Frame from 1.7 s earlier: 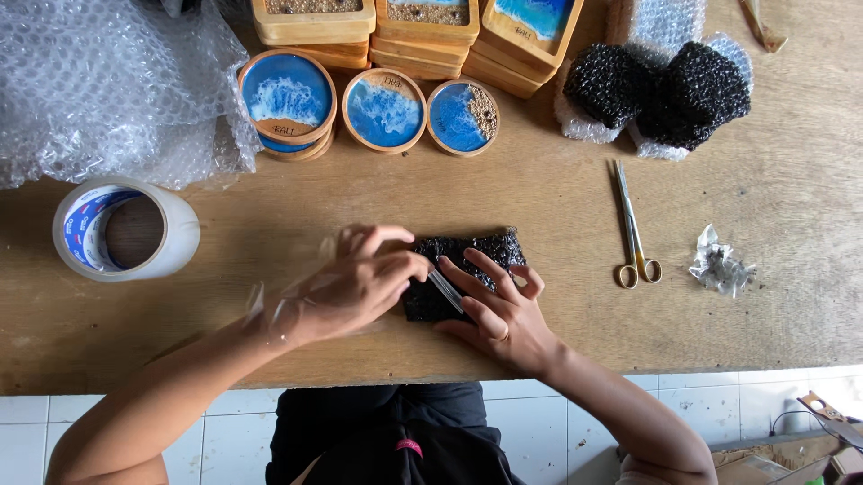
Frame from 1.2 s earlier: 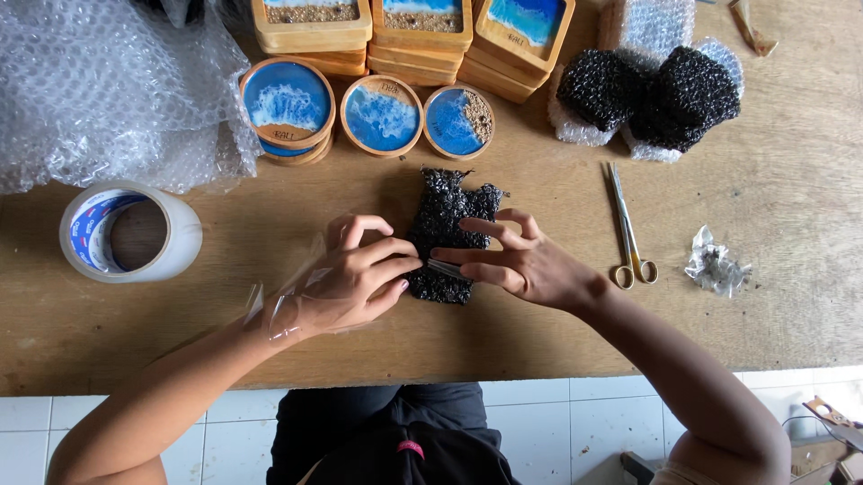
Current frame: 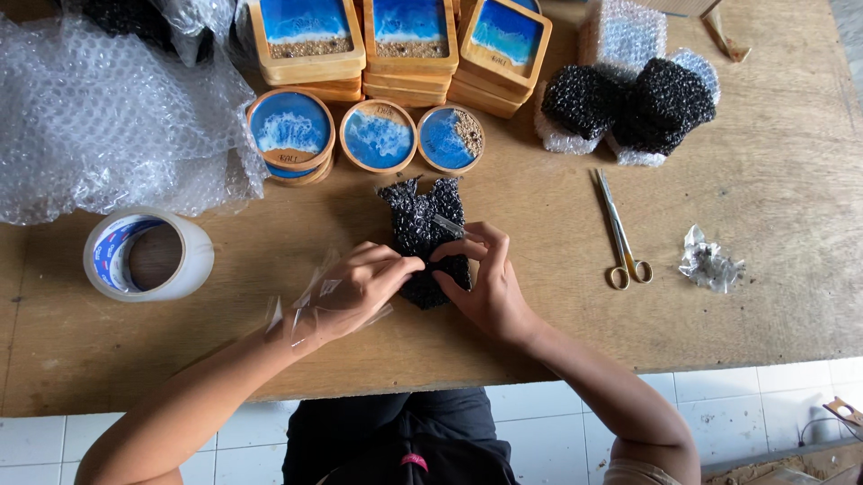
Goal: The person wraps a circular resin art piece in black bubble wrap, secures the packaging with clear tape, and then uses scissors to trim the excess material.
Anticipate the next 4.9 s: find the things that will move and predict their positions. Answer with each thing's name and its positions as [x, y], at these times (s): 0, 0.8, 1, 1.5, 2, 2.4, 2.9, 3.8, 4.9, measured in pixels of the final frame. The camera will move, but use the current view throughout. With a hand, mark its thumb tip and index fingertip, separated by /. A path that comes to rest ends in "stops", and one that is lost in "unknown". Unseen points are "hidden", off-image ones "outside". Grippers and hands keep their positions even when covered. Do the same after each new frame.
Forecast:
clear tape strip: [448, 225] [437, 265] [436, 270] [433, 265] [445, 264] [436, 268] [422, 273] hidden [434, 263]
left hand: [403, 276]/[423, 265] [419, 283]/[423, 258] [417, 283]/[423, 257] [413, 283]/[426, 254] [417, 279]/[424, 273] [417, 272]/[420, 278] [414, 280]/[420, 263] stops
right hand: [438, 274]/[463, 238] [451, 267]/[453, 257] [448, 263]/[451, 260] [448, 269]/[451, 259] [451, 272]/[453, 258] [449, 260]/[450, 253] [435, 270]/[435, 267] [419, 267]/[440, 263] [438, 256]/[448, 254]

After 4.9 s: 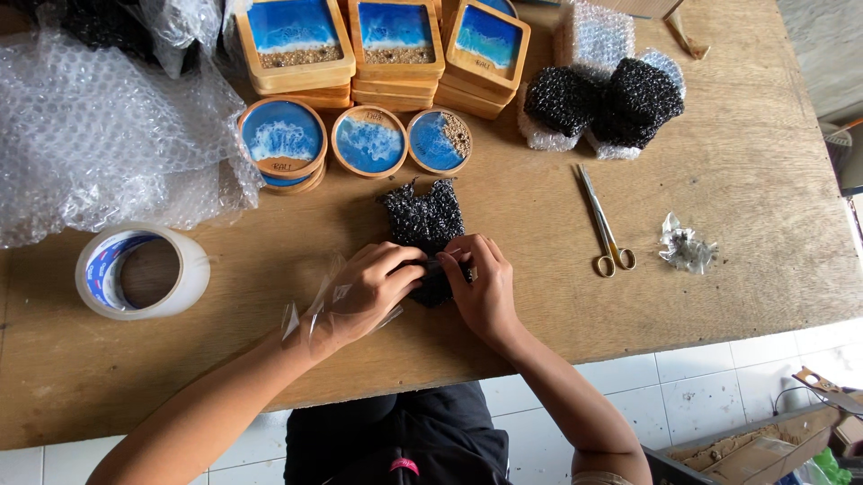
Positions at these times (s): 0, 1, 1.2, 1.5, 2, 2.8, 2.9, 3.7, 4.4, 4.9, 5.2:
black bubble-wrapped coaster: [429, 244] [429, 245] [430, 250] [429, 247] [443, 237] [448, 244] [447, 244] [431, 270] [427, 262] [446, 276] [442, 276]
left hand: [418, 282]/[422, 276] [421, 276]/[429, 275] [385, 244]/[394, 240] [401, 255]/[384, 245] [422, 258]/[399, 219] [435, 257]/[412, 253] [435, 259]/[414, 255] [431, 263]/[415, 260] [433, 266]/[417, 236] [443, 275]/[427, 243] [425, 265]/[418, 240]
right hand: [438, 254]/[448, 251] [448, 249]/[467, 227] [452, 236]/[471, 216] [439, 256]/[465, 235] [457, 240]/[461, 223] [468, 238]/[486, 222] [468, 237]/[488, 221] [441, 288]/[450, 270] [442, 265]/[444, 255] [447, 267]/[448, 254] [452, 285]/[440, 277]

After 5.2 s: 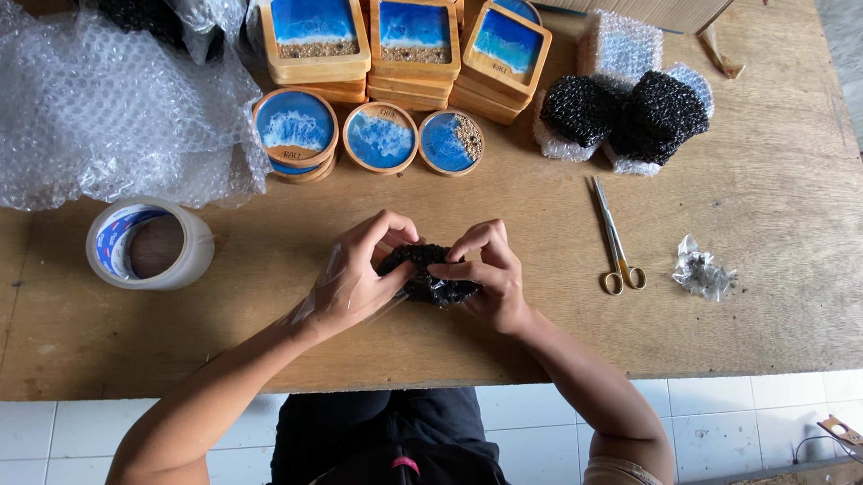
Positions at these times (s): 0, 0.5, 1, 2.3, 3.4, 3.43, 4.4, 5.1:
black bubble-wrapped coaster: [431, 275] [414, 270] [409, 267] [421, 270] [411, 279] [411, 279] [411, 278] [426, 286]
gold-handled scissors: [612, 245] [612, 245] [612, 245] [615, 251] [463, 232] [462, 232] [472, 228] [566, 232]
left hand: [417, 263]/[411, 237] [398, 244]/[404, 231] [394, 259]/[412, 250] [416, 260]/[438, 244] [425, 236]/[424, 240] [425, 235]/[424, 239] [429, 235]/[428, 240] [449, 278]/[441, 254]
right hand: [439, 285]/[429, 276] [432, 256]/[417, 245] [415, 299]/[419, 255] [629, 282]/[642, 266] [507, 264]/[511, 206] [506, 264]/[509, 206] [491, 256]/[516, 224] [602, 266]/[605, 229]

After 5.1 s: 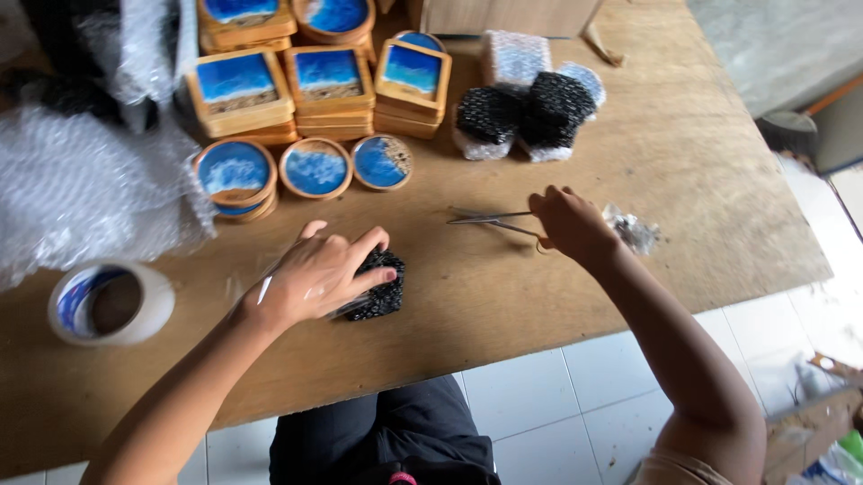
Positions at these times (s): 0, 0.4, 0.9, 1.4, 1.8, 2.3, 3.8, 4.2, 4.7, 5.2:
black bubble-wrapped coaster: [372, 286] [378, 280] [383, 279] [377, 283] [366, 281] [356, 281] [357, 288] [358, 293] [359, 294] [348, 279]
small black bubble wrap scrap: hidden hidden [400, 245] [568, 216] [616, 212] stops
left hand: [390, 273]/[382, 255] [394, 290]/[379, 264] [393, 296]/[404, 251] [366, 283]/[393, 237] [335, 263]/[370, 212] [330, 258]/[338, 217] [345, 277]/[334, 222] [343, 275]/[342, 229] [339, 275]/[348, 254] [344, 289]/[350, 272]
right hand: [542, 244]/[537, 212] [529, 231]/[528, 227] [414, 267]/[420, 217] [567, 213]/[564, 206] [412, 250]/[406, 246] [354, 266]/[351, 256] [360, 248]/[362, 210] [367, 265]/[352, 263] [370, 292]/[355, 270] [367, 295]/[355, 277]

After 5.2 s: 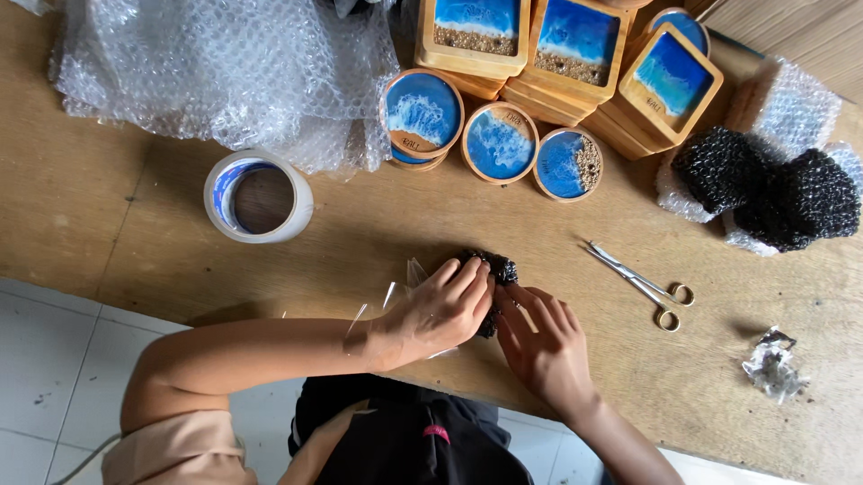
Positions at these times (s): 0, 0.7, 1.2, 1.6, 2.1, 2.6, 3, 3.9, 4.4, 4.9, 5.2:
black bubble-wrapped coaster: [485, 290] [475, 284] [478, 285] [487, 290] [510, 270] [508, 271] [510, 268] [515, 266] [514, 269] [507, 277] [510, 277]
clear tape strip: hidden [440, 275] [454, 303] [602, 267] [528, 285] [532, 272] [527, 271] [516, 293] hidden hidden hidden
left hand: [476, 296]/[489, 280] [472, 314]/[486, 296] [477, 303]/[476, 295] [461, 326]/[479, 285] [499, 308]/[518, 255] [494, 303]/[514, 257] [495, 305]/[518, 253] [513, 291]/[503, 281] [499, 290]/[504, 285] [500, 292]/[503, 287] [501, 289]/[510, 282]
right hand: [498, 318]/[496, 296] [455, 274]/[447, 253] [466, 283]/[474, 278] [607, 280]/[602, 269] [545, 265]/[536, 260] [539, 273]/[533, 266] [536, 273]/[532, 256] [516, 300]/[505, 285] [515, 301]/[505, 291] [527, 302]/[519, 280] [581, 274]/[578, 253]

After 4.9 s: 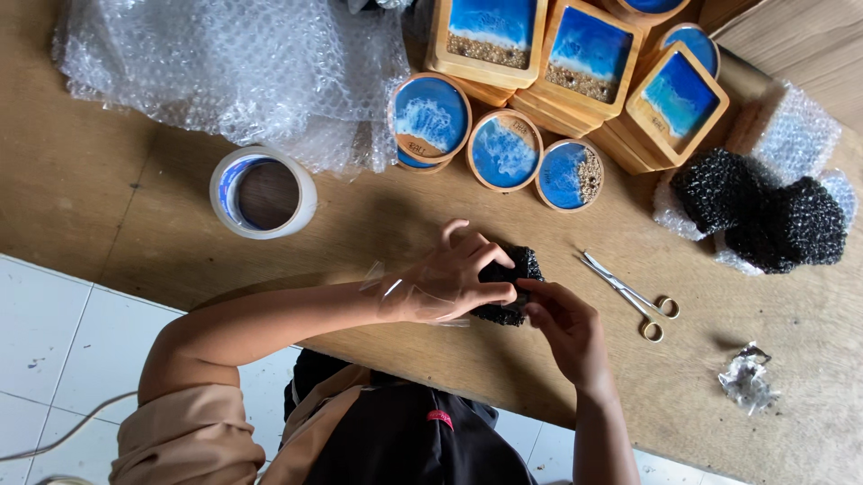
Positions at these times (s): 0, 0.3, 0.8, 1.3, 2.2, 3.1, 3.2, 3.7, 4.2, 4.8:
black bubble-wrapped coaster: [507, 283] [509, 283] [508, 285] [508, 283] [515, 284] [519, 287] [521, 287] [521, 285] [532, 290] [522, 292]
clear tape strip: hidden hidden hidden hidden [511, 312] [580, 281] [563, 284] [553, 287] [566, 278] [555, 296]
left hand: [499, 296]/[502, 292] [500, 293]/[509, 288] [509, 294]/[511, 287] [505, 293]/[510, 292] [506, 293]/[514, 300] [491, 294]/[516, 280] [492, 294]/[515, 280] [501, 294]/[517, 281] [504, 282]/[515, 275] [509, 288]/[517, 287]
right hand: [524, 308]/[518, 286] [579, 289]/[578, 267] [285, 328]/[288, 316] [409, 344]/[418, 314] [513, 306]/[511, 300] [534, 294]/[603, 260] [522, 295]/[587, 271] [520, 302]/[572, 281] [547, 297]/[572, 275] [557, 298]/[554, 288]

